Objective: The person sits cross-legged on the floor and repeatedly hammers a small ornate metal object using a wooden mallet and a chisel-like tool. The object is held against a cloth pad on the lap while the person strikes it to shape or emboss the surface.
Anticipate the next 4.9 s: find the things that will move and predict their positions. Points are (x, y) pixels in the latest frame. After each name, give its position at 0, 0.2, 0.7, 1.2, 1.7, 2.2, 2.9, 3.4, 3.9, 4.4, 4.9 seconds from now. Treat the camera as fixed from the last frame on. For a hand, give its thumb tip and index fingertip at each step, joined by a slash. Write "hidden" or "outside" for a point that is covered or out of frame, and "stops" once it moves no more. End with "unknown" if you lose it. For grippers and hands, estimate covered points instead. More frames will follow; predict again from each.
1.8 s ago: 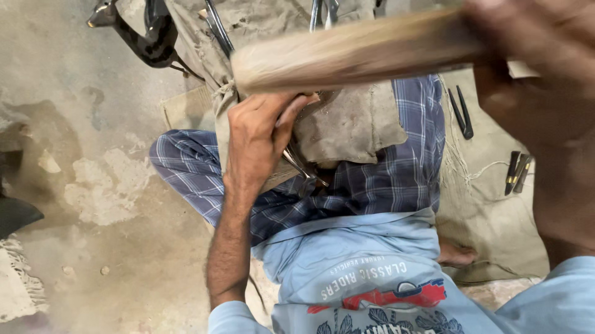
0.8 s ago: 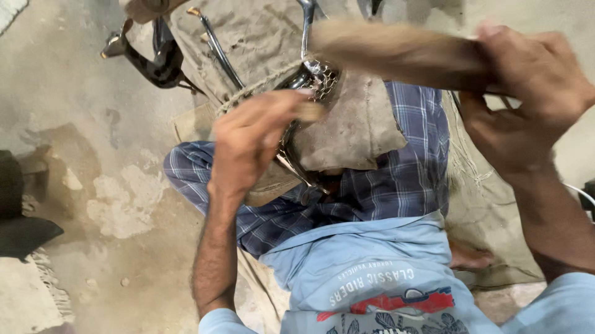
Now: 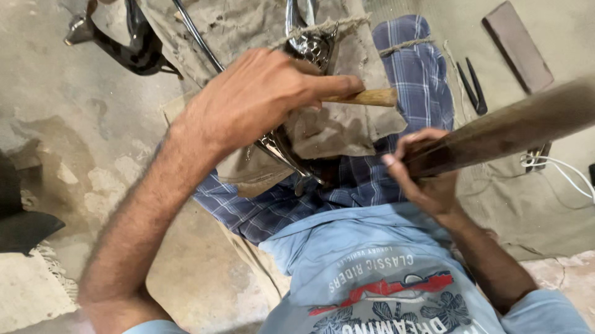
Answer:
flat wooden mallet stick: (497, 133) (436, 101) (421, 125) (418, 101) (418, 74) (355, 61) (321, 59) (347, 82) (445, 82) (472, 113) (414, 124)
wooden-handled chisel: (346, 96) (349, 98) (351, 101) (346, 93) (322, 79) (287, 93) hidden hidden (317, 95) (335, 95) (343, 93)
left hand: (320, 96)/(356, 80) (315, 97)/(361, 77) (315, 89)/(356, 81) (306, 89)/(349, 76) (290, 95)/(313, 64) (284, 101)/(272, 89) (284, 109)/(277, 97) (290, 98)/(281, 90) (290, 98)/(311, 82) (289, 94)/(334, 78) (303, 87)/(350, 71)
right hand: (391, 156)/(412, 136) (379, 163)/(400, 144) (382, 160)/(400, 148) (391, 154)/(411, 143) (418, 129)/(452, 96) (472, 95)/(471, 48) (458, 100)/(437, 43) (462, 95)/(440, 44) (436, 133)/(470, 84) (413, 161)/(452, 133) (393, 179)/(415, 163)

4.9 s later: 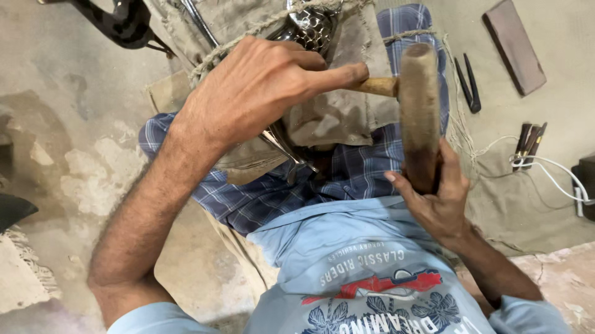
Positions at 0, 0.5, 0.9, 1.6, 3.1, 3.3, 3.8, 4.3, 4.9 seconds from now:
flat wooden mallet stick: (420, 121) (428, 124) (434, 114) (542, 55) (436, 76) (460, 70) (521, 98) (449, 86) (480, 114)
wooden-handled chisel: (353, 85) (354, 82) (340, 46) (321, 55) (329, 62) (331, 61) (347, 63) (343, 61) (344, 78)
left hand: (311, 76)/(363, 62) (316, 76)/(364, 58) (313, 69)/(341, 21) (307, 78)/(320, 30) (309, 80)/(333, 33) (315, 83)/(331, 36) (316, 72)/(360, 37) (320, 79)/(354, 36) (305, 73)/(355, 56)
right hand: (395, 176)/(420, 161) (398, 177)/(422, 146) (404, 173)/(438, 133) (480, 98)/(525, 55) (463, 122)/(503, 74) (448, 125)/(490, 77) (424, 142)/(465, 114) (420, 149)/(462, 108) (420, 157)/(459, 132)

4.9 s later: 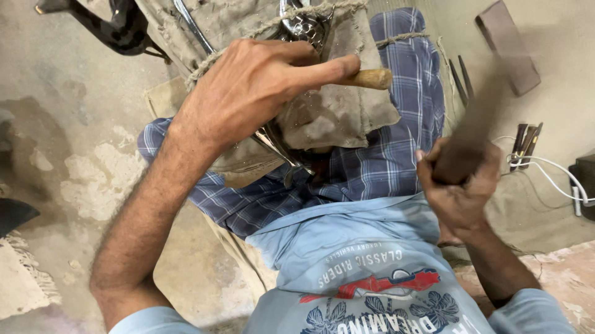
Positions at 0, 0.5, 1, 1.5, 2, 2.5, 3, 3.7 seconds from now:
flat wooden mallet stick: (479, 116) (421, 115) (427, 127) (431, 142) (511, 162) (462, 101) (451, 140) (510, 129)
wooden-handled chisel: (344, 79) (351, 86) (356, 82) (354, 81) (343, 53) (344, 76) (348, 78) (343, 70)
left hand: (305, 74)/(354, 57) (299, 70)/(365, 66) (317, 65)/(365, 59) (326, 69)/(362, 59) (320, 80)/(359, 21) (312, 74)/(353, 54) (310, 76)/(357, 54) (311, 73)/(354, 49)
right hand: (419, 159)/(458, 134) (408, 166)/(448, 143) (390, 177)/(424, 152) (387, 182)/(409, 156) (411, 171)/(447, 151) (397, 156)/(424, 132) (384, 169)/(409, 154) (403, 162)/(431, 146)

